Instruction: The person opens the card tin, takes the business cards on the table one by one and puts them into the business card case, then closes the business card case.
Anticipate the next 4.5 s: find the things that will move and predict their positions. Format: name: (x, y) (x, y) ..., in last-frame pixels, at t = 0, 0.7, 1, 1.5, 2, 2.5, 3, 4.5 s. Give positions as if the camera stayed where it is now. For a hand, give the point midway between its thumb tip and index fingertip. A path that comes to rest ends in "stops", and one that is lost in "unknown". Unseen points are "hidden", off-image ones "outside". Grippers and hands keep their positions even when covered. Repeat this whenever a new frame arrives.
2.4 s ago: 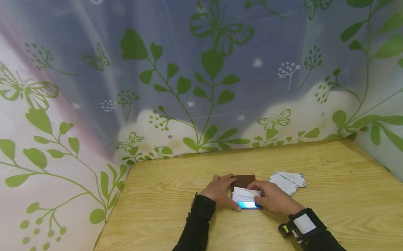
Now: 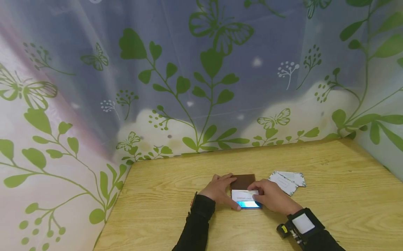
white business card with dark floral corners: (283, 183) (283, 183) (283, 183) (283, 183) (280, 182) (278, 182) (276, 181) (257, 179)
right hand: (248, 190) (246, 191) (246, 191) (248, 189) (266, 173) (269, 178) (267, 177) (259, 171)

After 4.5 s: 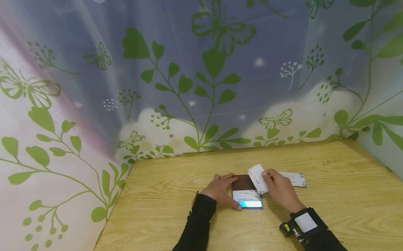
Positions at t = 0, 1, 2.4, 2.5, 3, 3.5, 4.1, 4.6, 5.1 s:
white business card with dark floral corners: (259, 179) (249, 185) (245, 193) (245, 194) stops
right hand: (260, 171) (252, 179) (249, 188) (249, 188) (249, 188) (249, 187) (250, 187) (250, 191) (249, 192)

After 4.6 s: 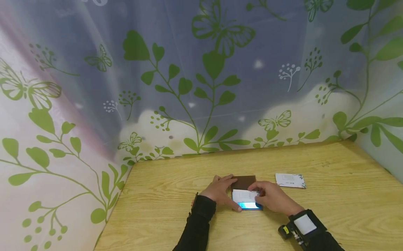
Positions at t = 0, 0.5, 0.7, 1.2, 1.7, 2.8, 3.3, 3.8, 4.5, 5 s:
white business card with leafy border: (290, 181) (290, 181) (290, 181) (290, 181) (290, 181) (282, 179) (275, 180) (272, 180) (262, 178) (255, 180)
right hand: (249, 192) (248, 193) (248, 193) (248, 192) (249, 193) (274, 181) (270, 180) (271, 173) (264, 175) (257, 175)

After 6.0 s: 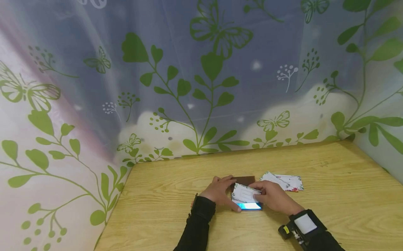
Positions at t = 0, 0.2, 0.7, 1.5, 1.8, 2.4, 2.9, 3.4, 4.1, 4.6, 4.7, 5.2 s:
right hand: (248, 189) (248, 190) (247, 189) (247, 191) (247, 191) (247, 193) (248, 193) (249, 189) (269, 180) (268, 179) (267, 178) (270, 172)

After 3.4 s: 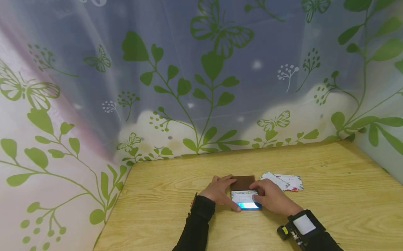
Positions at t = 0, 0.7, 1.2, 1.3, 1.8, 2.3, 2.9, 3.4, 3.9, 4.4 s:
white business card with green sprigs: (274, 181) (271, 181) (269, 180) (268, 180) (271, 176) (264, 176) (256, 180) (252, 181) (248, 185) (248, 184)
right hand: (249, 189) (269, 180) (268, 178) (267, 178) (270, 172) (266, 171) (259, 174) (256, 177) (252, 182) (251, 182)

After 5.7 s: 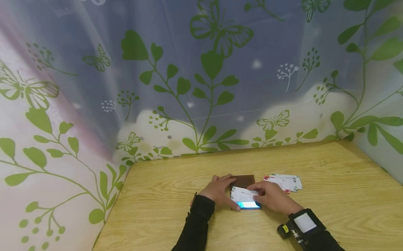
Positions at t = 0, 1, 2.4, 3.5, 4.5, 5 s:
white business card with red flowers: (281, 183) (281, 183) (281, 183) (276, 182) (267, 182) (269, 181)
right hand: (247, 190) (248, 188) (248, 192) (264, 176) (263, 180) (269, 176)

